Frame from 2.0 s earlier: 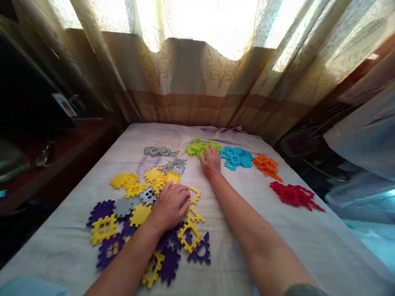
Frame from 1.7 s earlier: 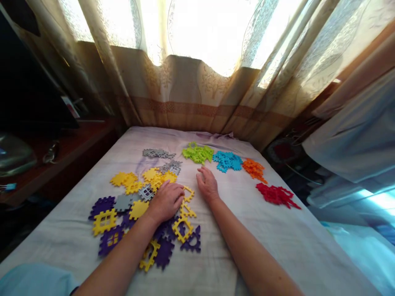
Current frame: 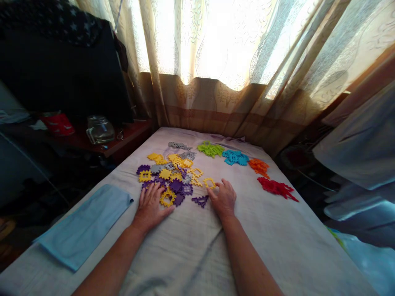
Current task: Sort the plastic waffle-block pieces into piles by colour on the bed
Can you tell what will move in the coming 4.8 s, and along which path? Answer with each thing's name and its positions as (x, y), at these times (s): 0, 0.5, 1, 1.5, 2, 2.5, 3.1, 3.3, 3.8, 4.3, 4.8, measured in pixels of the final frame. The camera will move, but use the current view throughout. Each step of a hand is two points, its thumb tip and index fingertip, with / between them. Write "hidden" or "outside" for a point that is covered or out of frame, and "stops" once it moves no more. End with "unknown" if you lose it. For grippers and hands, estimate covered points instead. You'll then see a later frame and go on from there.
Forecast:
yellow square frame piece: (210, 184) (220, 186) stops
yellow round-hole square piece: (168, 197) (168, 195) (180, 199) (226, 185) (224, 186) (224, 186) (224, 186) (224, 186) (224, 186) hidden hidden
yellow window square piece: hidden hidden hidden (166, 191) (167, 192) (163, 191) (163, 187) (163, 185) (182, 197) (228, 185) (228, 187)
left hand: (170, 206)/(163, 189) (168, 203)/(165, 191) (177, 207)/(177, 190) (161, 192)/(162, 189) (162, 198)/(163, 194) (163, 197)/(158, 182) (162, 192)/(162, 189) (159, 187)/(160, 186) (177, 190)/(179, 193) (150, 193)/(146, 189) (151, 192)/(151, 192)
right hand: (209, 188)/(214, 185) (220, 188)/(222, 183) (187, 197)/(186, 201) (231, 186)/(231, 188) (233, 188)/(233, 187) (232, 189)/(232, 188) (231, 187)/(229, 186) (221, 186)/(218, 185) (189, 195)/(186, 198) (236, 184)/(235, 189) (237, 188)/(238, 188)

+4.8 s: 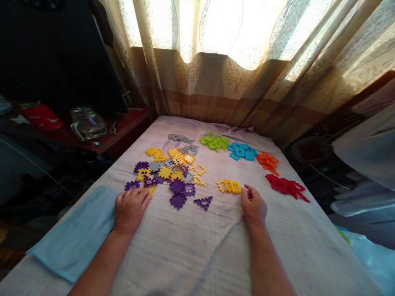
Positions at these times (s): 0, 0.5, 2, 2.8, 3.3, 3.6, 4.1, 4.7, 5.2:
yellow cut-out square piece: (151, 190) (151, 191) (237, 183) (233, 183) (233, 183) (233, 183) (233, 183) hidden hidden
yellow window square piece: (143, 174) (143, 174) (144, 175) (143, 174) (160, 177) (195, 192) (212, 185) (231, 186) (231, 185)
left hand: (150, 195)/(149, 194) (149, 196)/(147, 197) (147, 178)/(147, 173) (145, 178)/(138, 171) (159, 183)/(154, 171) (190, 198)/(189, 184) (196, 194)/(193, 178) (182, 199)/(184, 195) (178, 185)/(176, 179)
right hand: (243, 188)/(244, 187) (243, 189)/(241, 187) (244, 185)/(242, 189) (241, 187)/(238, 185) (236, 186)/(233, 184) (209, 192)/(206, 190) (218, 187)/(215, 187) (242, 186)/(239, 186) (243, 187)/(239, 187)

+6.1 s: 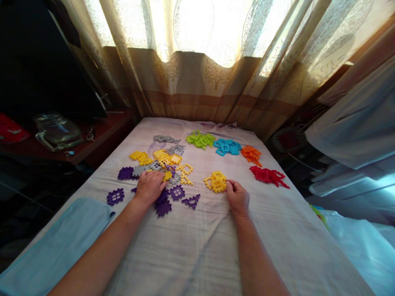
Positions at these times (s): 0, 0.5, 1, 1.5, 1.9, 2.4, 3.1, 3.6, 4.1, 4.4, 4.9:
yellow solid square piece: (167, 175) (189, 191) (214, 180) (211, 182) (211, 182) hidden hidden hidden hidden hidden hidden
yellow solid square piece: (150, 176) (150, 176) (151, 176) (152, 176) (157, 177) (189, 188) (211, 173) (210, 175) (208, 176) hidden hidden
yellow triangle piece: (185, 180) (185, 180) (185, 180) (185, 180) (185, 180) (185, 180) (185, 180) (185, 180) (184, 180) (192, 178) (218, 177)
left hand: (166, 182)/(164, 180) (186, 193)/(188, 187) (161, 180)/(161, 175) (152, 181)/(147, 173) (155, 182)/(151, 173) (185, 195)/(183, 182) (176, 194)/(177, 185) (175, 197)/(177, 192) (175, 197)/(177, 192) (175, 197)/(176, 192) (179, 186)/(178, 175)
right hand: (228, 182)/(225, 181) (198, 191)/(196, 187) (220, 180)/(220, 178) (222, 180)/(219, 180) (219, 181)/(215, 181) (197, 186)/(196, 184) (217, 172)/(217, 173) (204, 175)/(202, 176) (189, 185)/(188, 182) (197, 182)/(195, 176) (224, 179)/(222, 176)

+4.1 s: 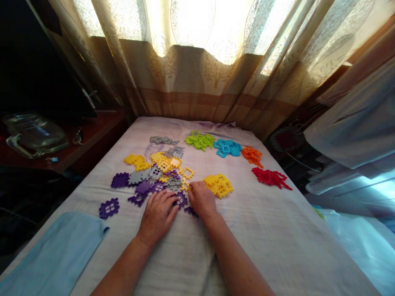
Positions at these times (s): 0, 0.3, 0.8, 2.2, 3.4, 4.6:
yellow triangle piece: (186, 186) (195, 183) (222, 181) hidden hidden hidden
yellow square frame piece: (188, 173) (188, 173) (188, 173) (215, 172) hidden hidden
yellow cut-out piece: hidden hidden hidden (177, 170) (176, 170) (212, 171)
left hand: (177, 206)/(178, 200) (177, 206)/(178, 199) (181, 193)/(179, 181) (155, 192)/(158, 191) (143, 185)/(149, 187) (144, 185)/(149, 187)
right hand: (191, 191)/(189, 188) (199, 187)/(197, 181) (227, 183)/(225, 180) (215, 174)/(214, 174) (184, 175)/(182, 171) (217, 170)/(216, 168)

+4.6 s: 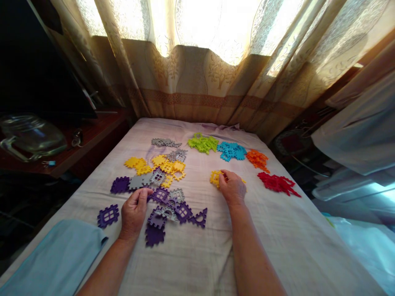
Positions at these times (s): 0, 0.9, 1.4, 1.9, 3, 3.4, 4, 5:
yellow open frame piece: (178, 175) (176, 176) (192, 174) (234, 180) hidden hidden hidden hidden
small yellow cut-out piece: (167, 182) (167, 182) (167, 182) (167, 182) (167, 181) (186, 178) (233, 183) hidden
left hand: (145, 191)/(151, 193) (145, 191)/(151, 192) (145, 191)/(151, 193) (145, 191)/(150, 192) (145, 191)/(150, 192) (145, 191)/(150, 193) (145, 191)/(150, 193) (134, 164)/(129, 159)
right hand: (222, 175)/(220, 172) (179, 182)/(180, 180) (195, 180)/(193, 180) (232, 180)/(231, 180) (167, 187)/(174, 179) (188, 184)/(193, 179) (229, 183)/(235, 177) (216, 186)/(215, 193)

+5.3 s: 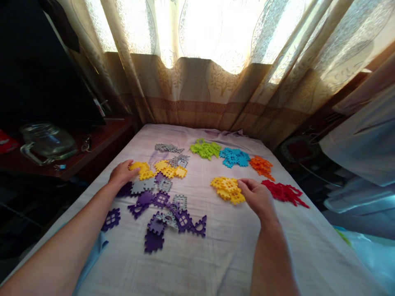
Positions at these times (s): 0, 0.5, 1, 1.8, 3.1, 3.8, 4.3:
yellow solid square piece: (136, 167) (205, 186) (214, 191) stops
yellow square waffle piece: hidden (146, 173) (146, 173) (146, 171) (213, 183) stops
yellow solid square piece: hidden (144, 167) (144, 167) (144, 167) (144, 167) (144, 166) (186, 169)
left hand: (138, 168)/(133, 162) (206, 194)/(206, 179) (213, 200)/(214, 185) (150, 176)/(146, 171) (203, 186)/(205, 181) (147, 168)/(142, 164) (189, 173)/(186, 163)
right hand: (238, 182)/(236, 184) (255, 182)/(251, 183) stops

